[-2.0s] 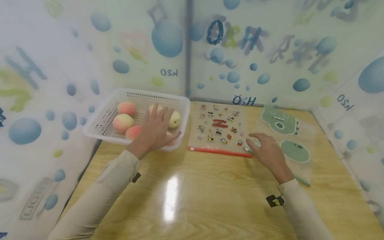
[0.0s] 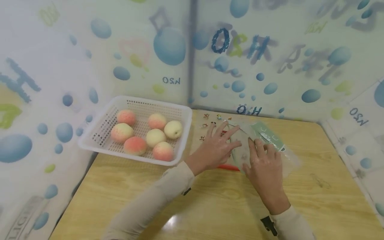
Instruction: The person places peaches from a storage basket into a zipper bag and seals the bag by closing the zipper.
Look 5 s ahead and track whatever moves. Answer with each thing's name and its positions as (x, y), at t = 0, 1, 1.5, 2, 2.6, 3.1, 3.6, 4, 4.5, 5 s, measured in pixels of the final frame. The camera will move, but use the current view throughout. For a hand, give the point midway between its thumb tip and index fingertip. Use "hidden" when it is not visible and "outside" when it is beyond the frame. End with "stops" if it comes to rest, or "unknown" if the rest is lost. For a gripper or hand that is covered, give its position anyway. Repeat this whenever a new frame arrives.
clear zipper bag with green dinosaur print: (263, 145) (255, 146) (262, 159) (257, 161) (256, 161) (255, 162) (255, 161) (256, 161) stops
red and yellow peach: (163, 152) (163, 152) (163, 152) (163, 152) (163, 151) (163, 150) (166, 148) (173, 137) (215, 158) (234, 167)
left hand: (232, 146) (222, 139) (226, 151) (222, 153) (181, 140) (151, 143) (162, 144) (172, 139) (211, 160) (230, 169)
right hand: (244, 152) (260, 165) (267, 168) (257, 172) (256, 172) (253, 173) (248, 172) (246, 170) (243, 171) (240, 172)

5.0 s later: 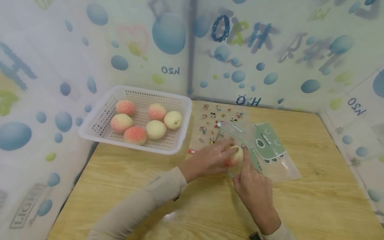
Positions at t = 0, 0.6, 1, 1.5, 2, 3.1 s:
left hand: (230, 158) (230, 164) (223, 162) (217, 162) (210, 157) (198, 146)

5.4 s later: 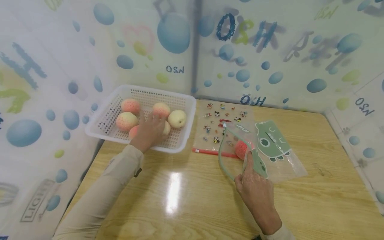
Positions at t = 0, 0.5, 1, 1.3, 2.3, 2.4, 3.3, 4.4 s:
pale yellow peach with pink blush: (162, 128) (162, 128) (162, 127) (162, 128) (166, 125) (167, 125) (177, 122) (188, 123)

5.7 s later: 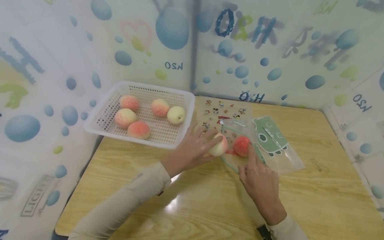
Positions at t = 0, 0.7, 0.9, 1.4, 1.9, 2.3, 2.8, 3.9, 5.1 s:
pale yellow peach with pink blush: (217, 145) (235, 154) (238, 155) (242, 158) (245, 159) (248, 158) (243, 159) stops
left hand: (215, 148) (230, 156) (233, 157) (229, 161) (231, 166) (233, 166) (225, 164) (194, 144) (160, 125)

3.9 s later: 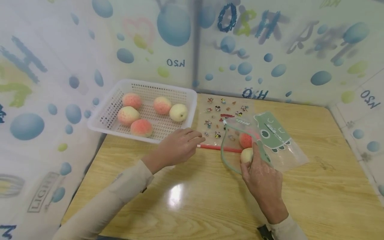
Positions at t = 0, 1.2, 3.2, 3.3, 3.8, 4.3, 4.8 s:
red and yellow peach: (142, 129) hidden hidden hidden (156, 124) (161, 124) (166, 125)
left hand: (197, 142) (162, 123) unknown

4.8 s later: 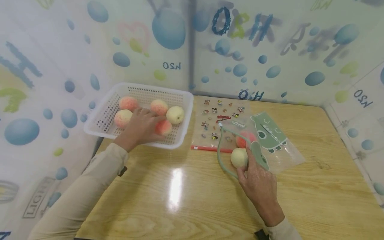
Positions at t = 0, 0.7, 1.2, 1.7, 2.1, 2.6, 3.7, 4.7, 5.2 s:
red and yellow peach: (163, 127) (169, 126) (173, 124) (176, 126) (189, 129) (213, 142) (230, 144) (228, 140) (228, 140)
left hand: (161, 128) (168, 127) (171, 124) (176, 127) (190, 131) (211, 146) (225, 147) (215, 145) (207, 149)

